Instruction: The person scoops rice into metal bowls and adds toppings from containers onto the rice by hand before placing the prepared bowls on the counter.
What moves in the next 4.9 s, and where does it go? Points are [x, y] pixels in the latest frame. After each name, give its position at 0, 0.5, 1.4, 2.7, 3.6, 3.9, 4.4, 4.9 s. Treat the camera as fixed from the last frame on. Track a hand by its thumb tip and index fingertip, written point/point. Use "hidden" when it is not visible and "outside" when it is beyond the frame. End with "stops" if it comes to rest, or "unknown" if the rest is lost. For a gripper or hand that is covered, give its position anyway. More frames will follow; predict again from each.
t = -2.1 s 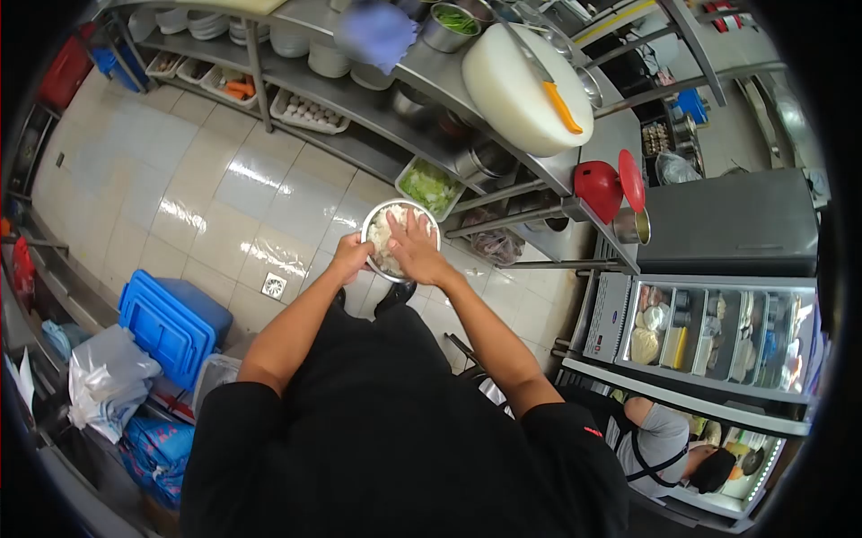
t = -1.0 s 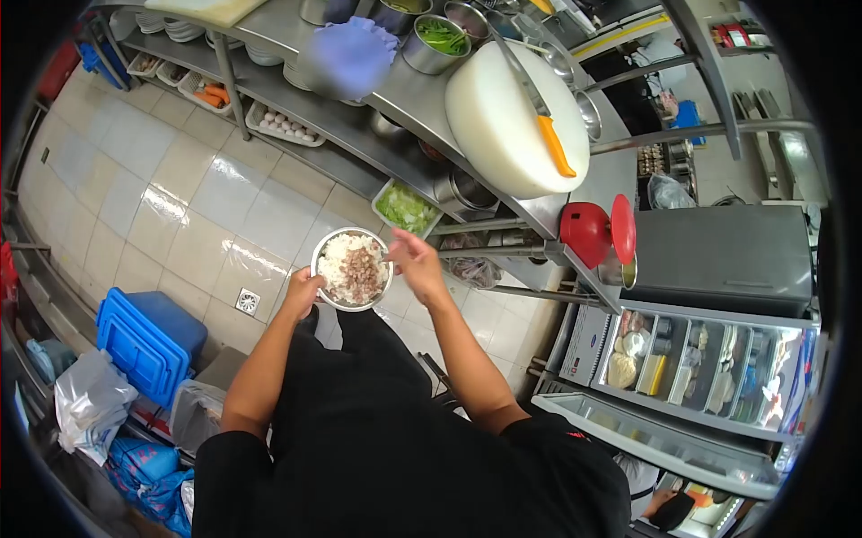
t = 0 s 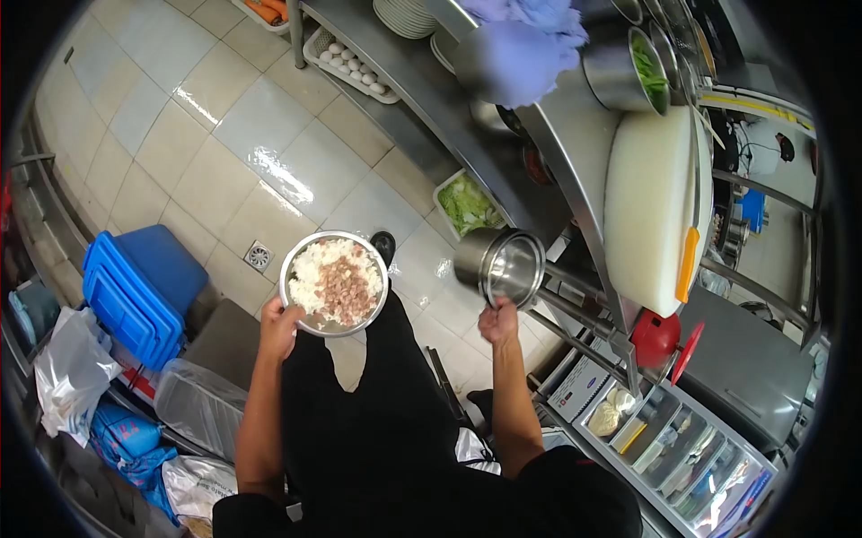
metal bowl of rice and toppings: [334, 282] [291, 274] [325, 256] [326, 256] [329, 254] [345, 244] [379, 220] [367, 229]
stacked steel pots: [501, 265] [437, 163] [409, 150] stops
handful of chopped green vegetables: hidden hidden hidden hidden hidden hidden [458, 218] [360, 217]
left hand: [298, 310]/[302, 297] [271, 303]/[271, 292] [299, 282]/[301, 269] [299, 283]/[304, 272] [302, 280]/[307, 268] [318, 266]/[323, 255] [351, 240]/[357, 233] [340, 249]/[346, 240]
right hand: [494, 294]/[495, 304] [431, 176]/[429, 182] [557, 205]/[543, 204] [540, 149]/[541, 142] [528, 145]/[535, 134] [528, 157]/[529, 152] [462, 201]/[468, 193] [357, 244]/[361, 211]

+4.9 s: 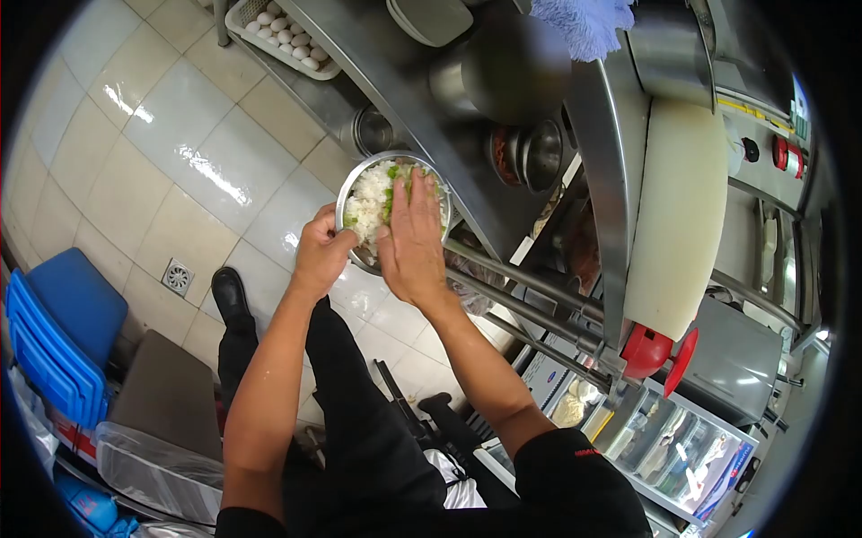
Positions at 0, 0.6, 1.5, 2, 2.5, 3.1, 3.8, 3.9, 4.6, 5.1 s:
metal bowl of rice and toppings: [392, 211] [382, 227] [377, 230] [376, 226] [377, 221] [382, 220] [384, 222] [385, 222] [389, 221] [401, 238]
small steel ingredient bowl: [541, 155] [541, 155] [551, 160] [574, 161] [544, 92] [529, 85] [529, 85] [529, 85] [529, 85] hidden
handful of chopped green vegetables: [399, 192] [392, 222] [390, 224] [389, 222] [390, 218] [394, 217] [398, 218] [399, 219] [402, 217] hidden
left hand: [355, 237]/[361, 225] [348, 247]/[354, 237] [343, 253]/[349, 241] [342, 251]/[348, 239] [342, 249]/[347, 238] [346, 247]/[352, 236] [350, 246]/[356, 235] [349, 244]/[355, 233] [356, 231]/[362, 220] [362, 239]/[372, 231]
right hand: [391, 229]/[402, 183] [419, 239]/[423, 218] [560, 178]/[551, 174] [584, 181]/[579, 166] [569, 111]/[556, 105] [546, 143]/[552, 137] [516, 144]/[521, 131] [512, 147]/[516, 134] [548, 190]/[541, 177] [422, 255]/[440, 240]

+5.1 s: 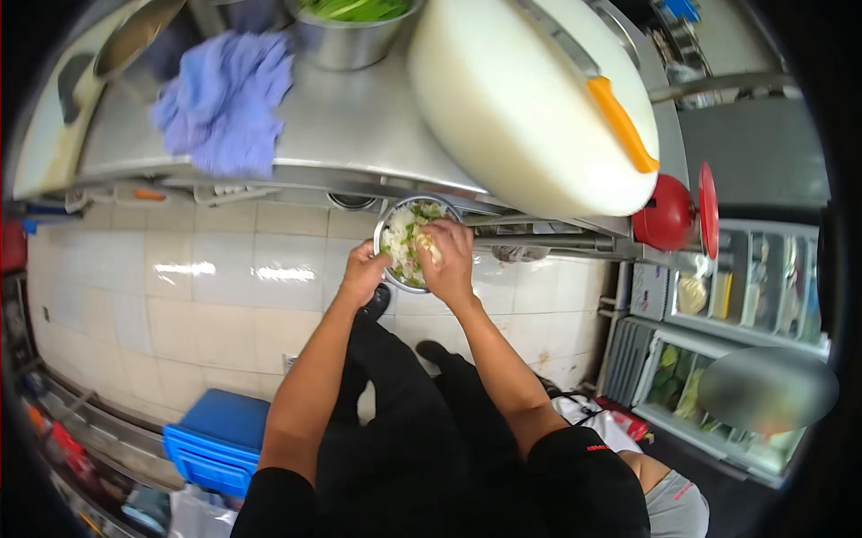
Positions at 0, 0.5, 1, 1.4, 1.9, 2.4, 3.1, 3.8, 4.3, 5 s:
metal bowl of rice and toppings: [418, 242] [458, 255] [471, 266] [506, 313] [680, 341] [759, 184] [660, 51] [633, 28] [669, 40] [663, 39]
handful of pale sliced topping: [428, 247] [476, 242] [548, 272] [589, 342] [708, 348] [784, 204] [684, 61] [656, 35] [695, 48] [684, 46]
left hand: [391, 260]/[395, 251] [431, 254]/[440, 246] [470, 241]/[478, 243] [525, 287]/[531, 291] [708, 324]/[707, 323] [778, 187]/[773, 183] [679, 61]/[670, 56] [656, 35]/[645, 31] [692, 50]/[692, 48] [807, 232]/[796, 244]
right hand: [427, 248]/[431, 231] [466, 252]/[490, 217] [545, 258]/[559, 244] [613, 343]/[614, 338] [586, 446]/[577, 449] [538, 402]/[535, 400] [546, 394]/[546, 390] [583, 318]/[581, 319] [598, 256]/[594, 258] [549, 267]/[542, 262]

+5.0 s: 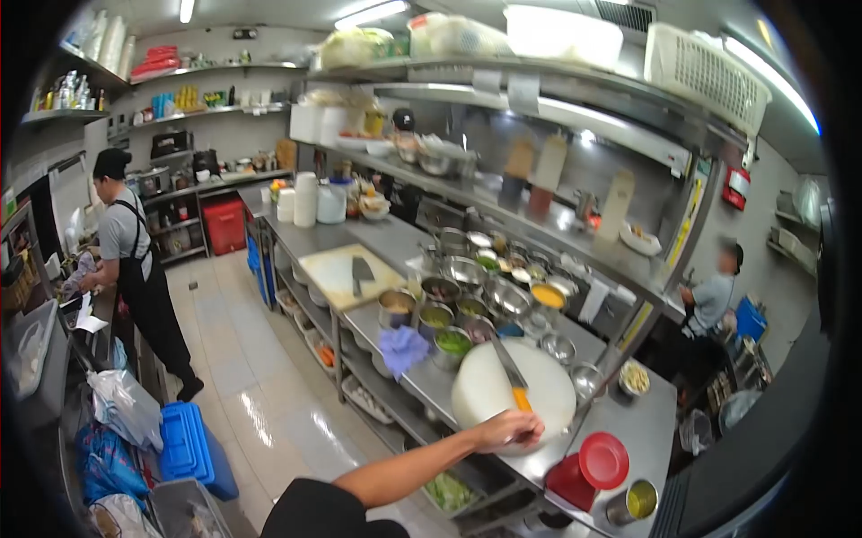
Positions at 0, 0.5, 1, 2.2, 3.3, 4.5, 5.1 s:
left hand: [538, 422]/[536, 435] [322, 445]/[319, 453] unknown
right hand: [459, 517]/[460, 517] [423, 507]/[425, 509] unknown

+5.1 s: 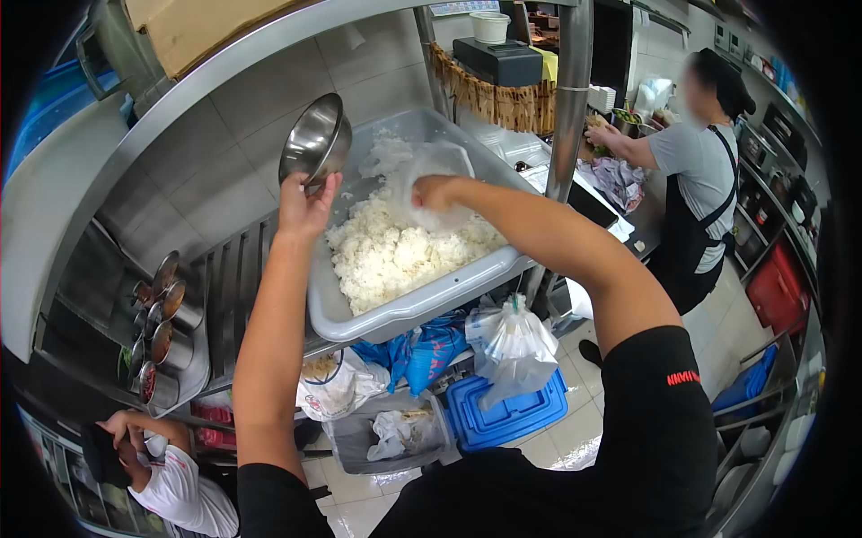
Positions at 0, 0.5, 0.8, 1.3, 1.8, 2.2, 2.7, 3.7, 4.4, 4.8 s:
metal bowl for plain rice: [315, 143] [326, 169] [333, 172] [328, 172] [333, 180] [361, 189] [347, 181] [335, 176] [357, 186] [347, 194]
clear plastic bag: [428, 186] [443, 192] [447, 203] [379, 220] [416, 168] [409, 141] [389, 101] [387, 270] [395, 144] [370, 158]
left hand: [307, 172]/[322, 169] [303, 182]/[318, 178] [304, 184]/[317, 186] [301, 179]/[296, 185] [308, 178]/[303, 174] [326, 180]/[346, 182] [312, 180]/[331, 176] [305, 180]/[305, 178] [319, 180]/[337, 178] [310, 180]/[325, 179]
right hand: [430, 206]/[416, 200] [434, 228]/[441, 212] [425, 234]/[429, 226] [366, 249]/[381, 240] [393, 164]/[390, 172] [409, 98]/[360, 125] [395, 53]/[361, 80] [397, 287]/[391, 264] [367, 144]/[379, 145] [348, 148]/[358, 161]

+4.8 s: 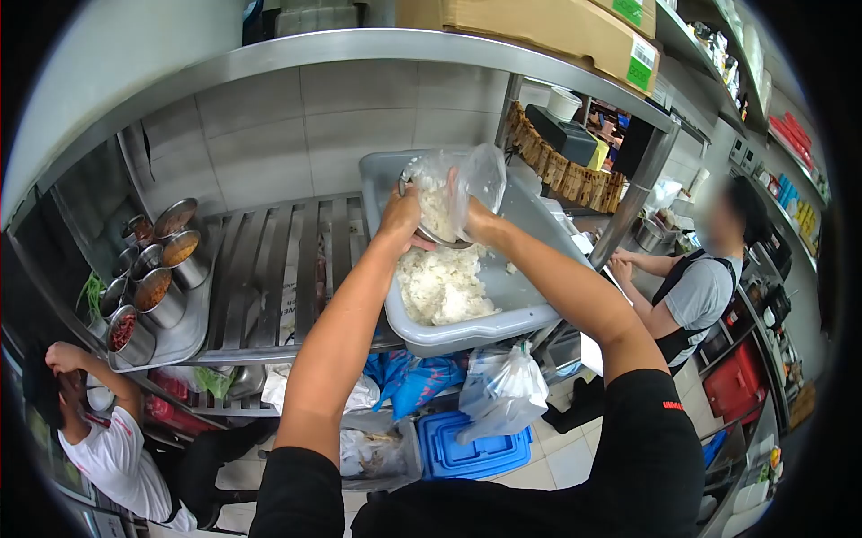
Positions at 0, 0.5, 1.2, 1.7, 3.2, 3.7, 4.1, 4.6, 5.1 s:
metal bowl for plain rice: [438, 208] [442, 192] [426, 185] [431, 193] [418, 180] [431, 188] [434, 190] [431, 191] [422, 183]
clear plastic bag: [465, 184] [513, 150] [500, 277] [487, 182] [456, 282] [526, 212] [484, 166] [499, 156] [504, 260]
left hand: [413, 182]/[416, 187] [408, 185]/[427, 189] [394, 178]/[413, 181] [404, 182]/[423, 189] [383, 178]/[399, 182] [398, 177]/[413, 182] [405, 180]/[423, 187] [402, 180]/[420, 187] [389, 178]/[410, 181]
right hand: [451, 168]/[440, 182] [569, 132]/[526, 116] [476, 276]/[466, 256] [456, 174]/[458, 174] [447, 322]/[426, 289] [516, 190]/[510, 185] [454, 157]/[443, 153] [522, 123]/[491, 116] [490, 212]/[485, 222]

